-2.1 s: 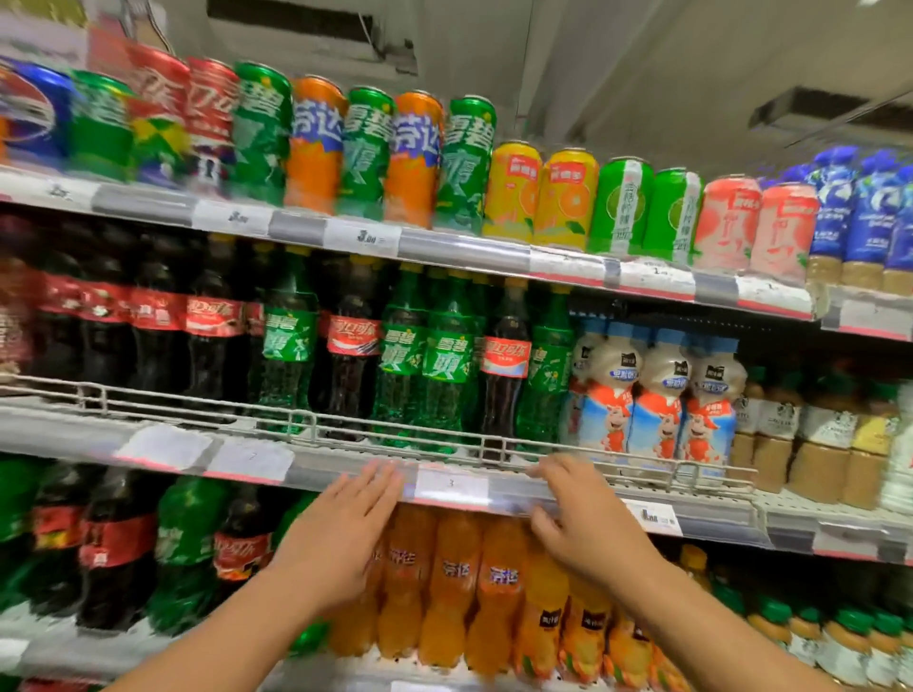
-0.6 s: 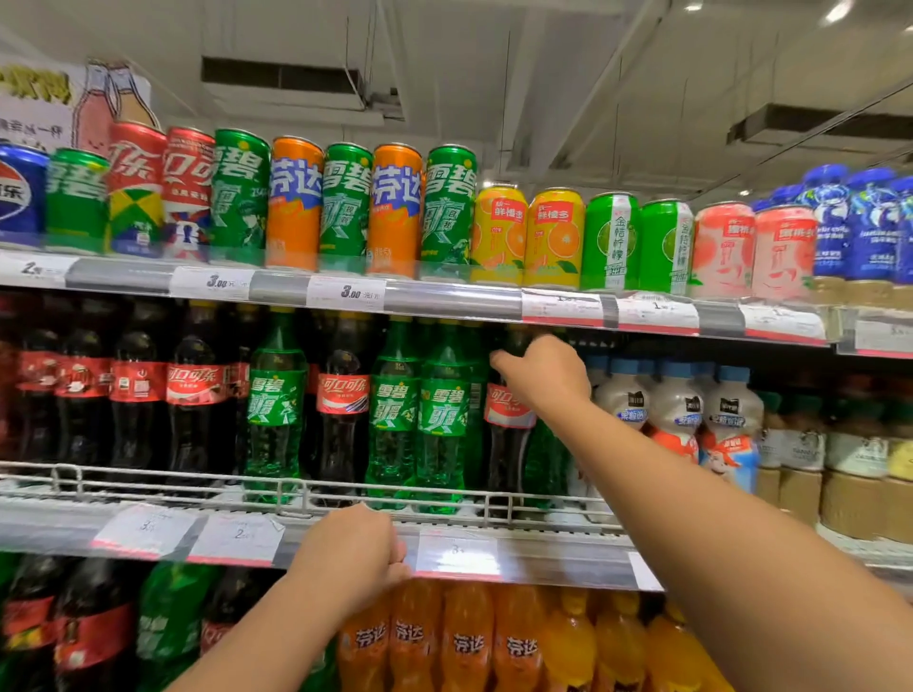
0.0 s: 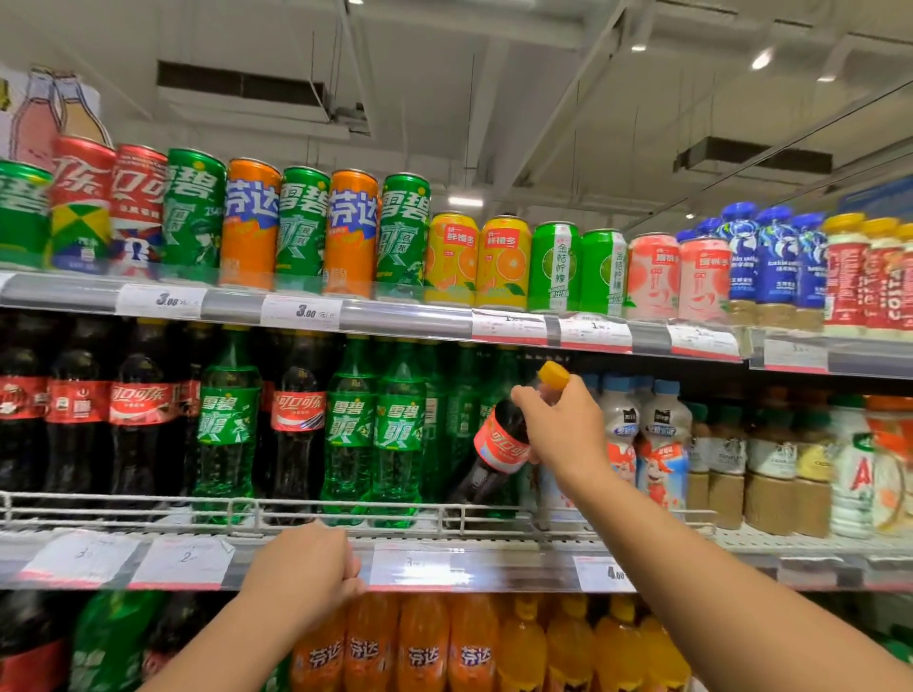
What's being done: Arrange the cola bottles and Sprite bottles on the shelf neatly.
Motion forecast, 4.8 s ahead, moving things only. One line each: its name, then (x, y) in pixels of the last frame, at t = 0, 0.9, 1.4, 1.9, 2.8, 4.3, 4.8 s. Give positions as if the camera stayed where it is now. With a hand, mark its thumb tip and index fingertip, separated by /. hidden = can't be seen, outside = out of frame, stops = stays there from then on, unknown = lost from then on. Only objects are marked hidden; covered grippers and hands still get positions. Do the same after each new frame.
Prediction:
small Coca-Cola bottle with yellow cap: (499, 444) (275, 604) (116, 576) (108, 572) (118, 553) (332, 572) (324, 566)
small green Sprite bottle: (225, 424) (225, 424) (225, 424) (228, 418) (228, 416) (503, 435) (471, 429)
left hand: (364, 578)/(315, 591) (291, 649)/(286, 593) (88, 612)/(104, 561) (68, 603)/(95, 557) (69, 584)/(118, 545) (344, 603)/(344, 561) (342, 598)/(345, 554)
right hand: (517, 387)/(538, 396) (260, 505)/(286, 498) (196, 389)/(253, 353) (194, 368)/(271, 347) (210, 374)/(280, 347) (506, 410)/(534, 376) (472, 380)/(511, 361)

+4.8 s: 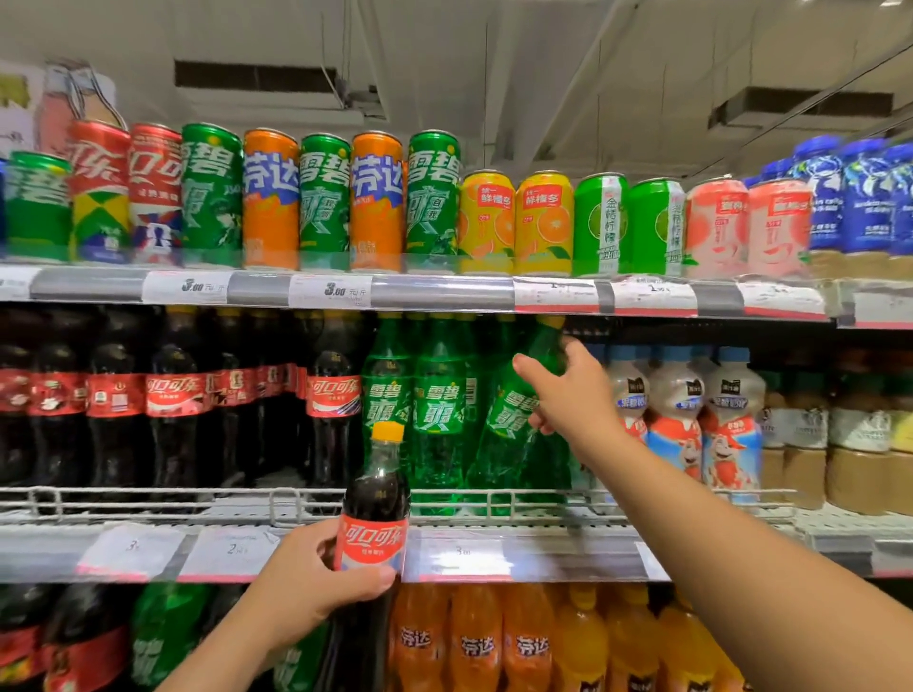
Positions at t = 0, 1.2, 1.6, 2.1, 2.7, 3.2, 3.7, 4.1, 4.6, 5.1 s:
small Coca-Cola bottle with yellow cap: (371, 556) (364, 573) (274, 478) (249, 416) (265, 407) (286, 405) (263, 409) stops
small green Sprite bottle: (515, 410) (492, 413) stops
left hand: (392, 592)/(392, 545) (381, 612)/(382, 571) (200, 515)/(207, 468) (116, 578)/(164, 528) (179, 538)/(206, 508) (143, 571)/(172, 552) (157, 568)/(168, 553) (203, 554)/(170, 551) (277, 320)/(278, 251) (271, 325)/(286, 264)
right hand: (516, 356)/(555, 335) (353, 514)/(382, 476) (263, 423)/(271, 416) (206, 373)/(231, 374) (205, 343)/(240, 352) (229, 352)/(282, 337) (351, 522)/(372, 464) (360, 535)/(380, 475) (361, 617)/(383, 534) (379, 382)/(375, 338)

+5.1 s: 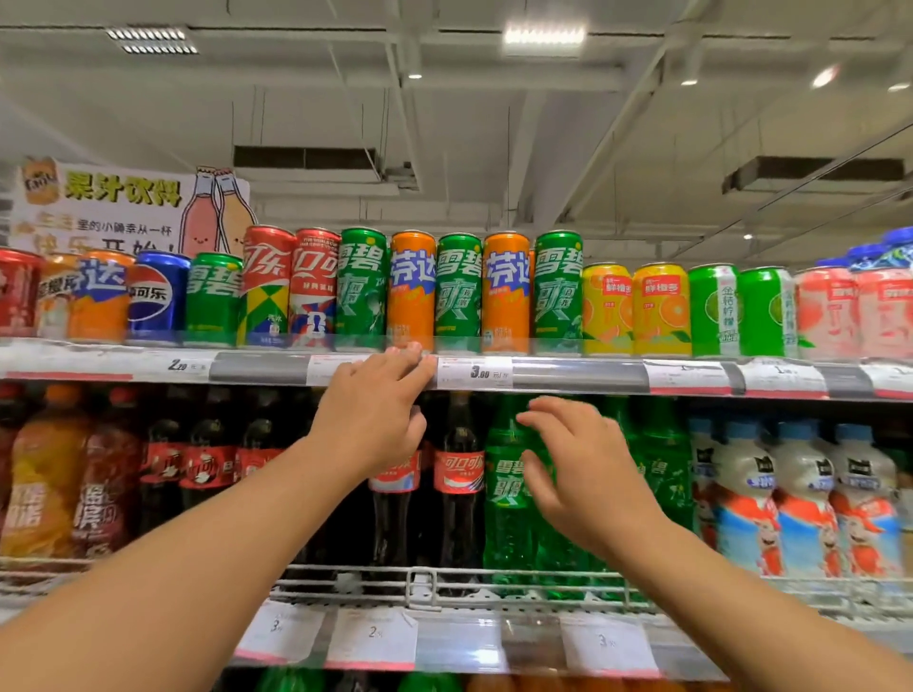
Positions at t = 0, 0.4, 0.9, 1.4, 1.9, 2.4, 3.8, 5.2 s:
tall orange Fanta can: (411, 290) (411, 290) (414, 293) (451, 255) (547, 401) (671, 406) (660, 329) (557, 297)
tall green Sprite can: (556, 293) (556, 293) (556, 293) (556, 293) (556, 293) (560, 292) (527, 292) (409, 401)
left hand: (421, 405)/(432, 348) (430, 377)/(433, 348) (445, 285)/(420, 223) (482, 256)/(456, 172) (591, 415)/(600, 307) (573, 296)/(562, 204) (572, 302)/(520, 204) (440, 392)/(424, 335)
right hand: (532, 462)/(526, 420) (514, 410)/(528, 374) (516, 402)/(522, 379) (511, 403)/(518, 374) (557, 359)/(567, 331) (695, 351)/(686, 319) (652, 285)/(686, 235) (544, 250)/(553, 230)

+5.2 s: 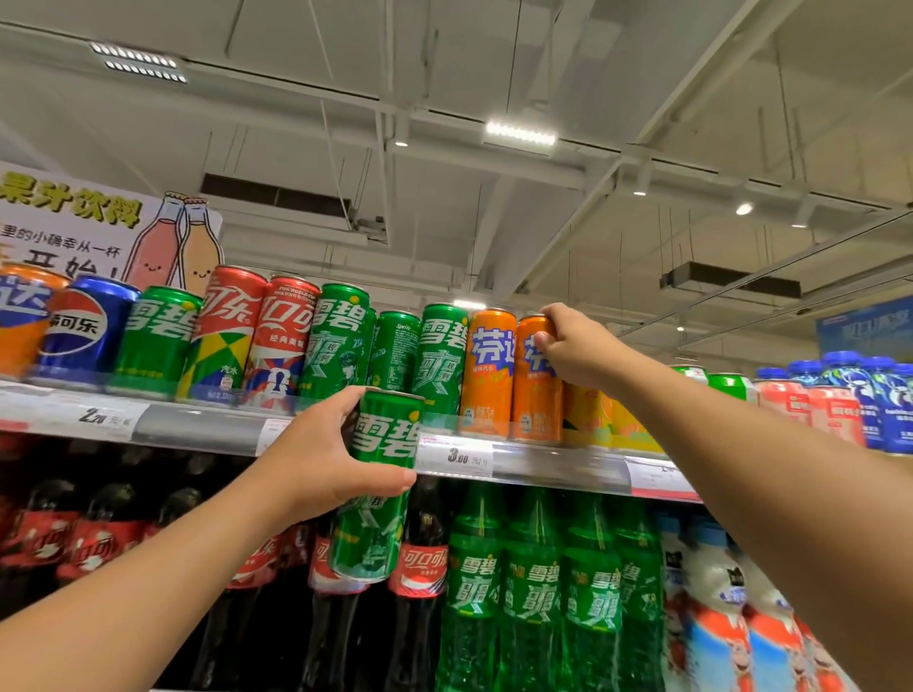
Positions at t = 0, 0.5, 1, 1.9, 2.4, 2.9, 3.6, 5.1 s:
tall green Sprite can: (375, 485) (375, 490) (400, 428) (386, 355) (392, 360) (386, 353) (386, 353) hidden
left hand: (416, 482)/(404, 412) (406, 482)/(408, 417) (373, 456)/(374, 380) (267, 487)/(304, 401) (254, 483)/(308, 399) (259, 506)/(305, 409) outside outside
right hand: (530, 331)/(538, 312) (368, 418)/(390, 402) (386, 361)/(413, 344) (364, 300)/(396, 309) (379, 313)/(393, 291) (370, 487)/(362, 418) (347, 515)/(368, 419) outside

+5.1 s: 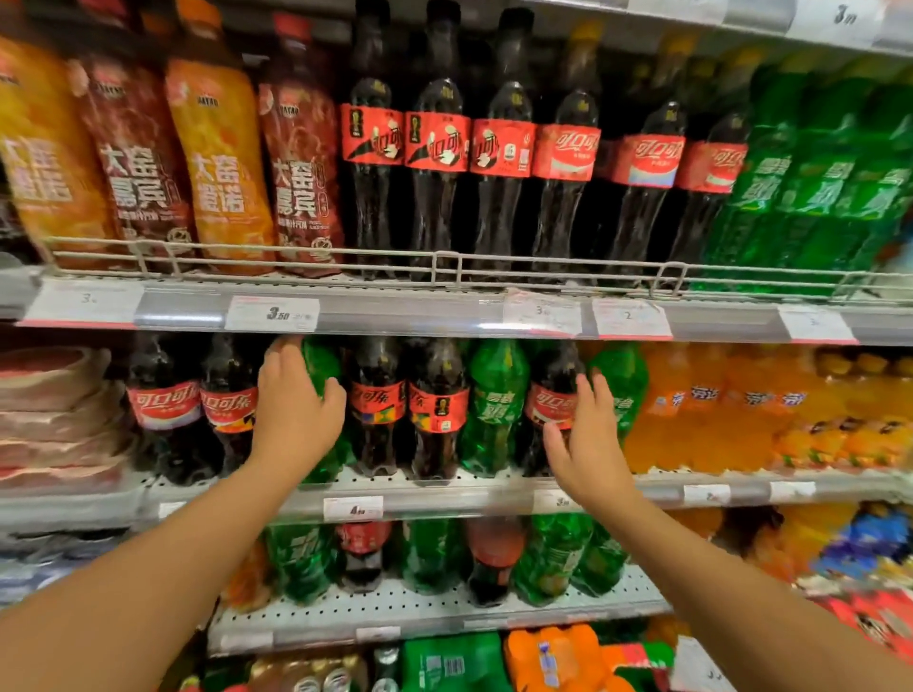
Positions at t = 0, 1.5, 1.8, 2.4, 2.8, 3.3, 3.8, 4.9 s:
large green Sprite bottle: (317, 410) (297, 442) (156, 539) outside outside outside outside (578, 553)
large Coca-Cola bottle with yellow cap: (552, 408) (565, 439) (495, 475) (292, 427) (299, 423) (312, 407) (304, 406) (314, 411)
left hand: (332, 380)/(304, 352) (292, 373)/(289, 370) (184, 414)/(178, 425) outside outside (30, 470)/(10, 478) (61, 462)/(45, 473) (583, 610)/(559, 496)
right hand: (545, 421)/(577, 374) (558, 399)/(565, 387) (486, 386)/(511, 413) (288, 360)/(304, 374) (289, 362)/(317, 393) (267, 332)/(315, 326) (286, 357)/(331, 343) (560, 549)/(584, 476)

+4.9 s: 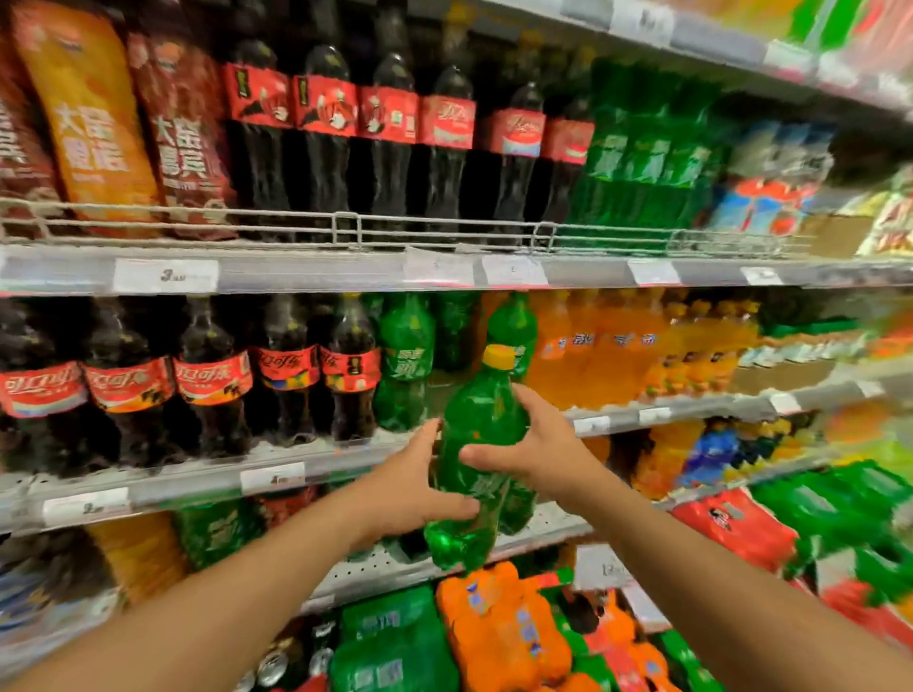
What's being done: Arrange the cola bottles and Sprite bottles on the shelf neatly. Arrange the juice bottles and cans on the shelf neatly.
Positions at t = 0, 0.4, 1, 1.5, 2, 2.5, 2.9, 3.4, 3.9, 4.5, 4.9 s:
large green Sprite bottle: (475, 459) (517, 381) (497, 353) (465, 363) (462, 364) (452, 354) (452, 354) (452, 354) hidden hidden hidden
left hand: (482, 506)/(461, 422) (539, 428)/(502, 363) (370, 365)/(388, 300) (364, 358)/(391, 293) (360, 359)/(390, 295) (371, 340)/(403, 279) (211, 334)/(230, 264) outside outside outside outside
right hand: (459, 455)/(478, 399) (512, 356)/(521, 340) (496, 317)/(518, 332) (442, 314)/(477, 328) (441, 308)/(473, 331) (445, 340)/(436, 311) (423, 321)/(411, 288) outside outside outside outside

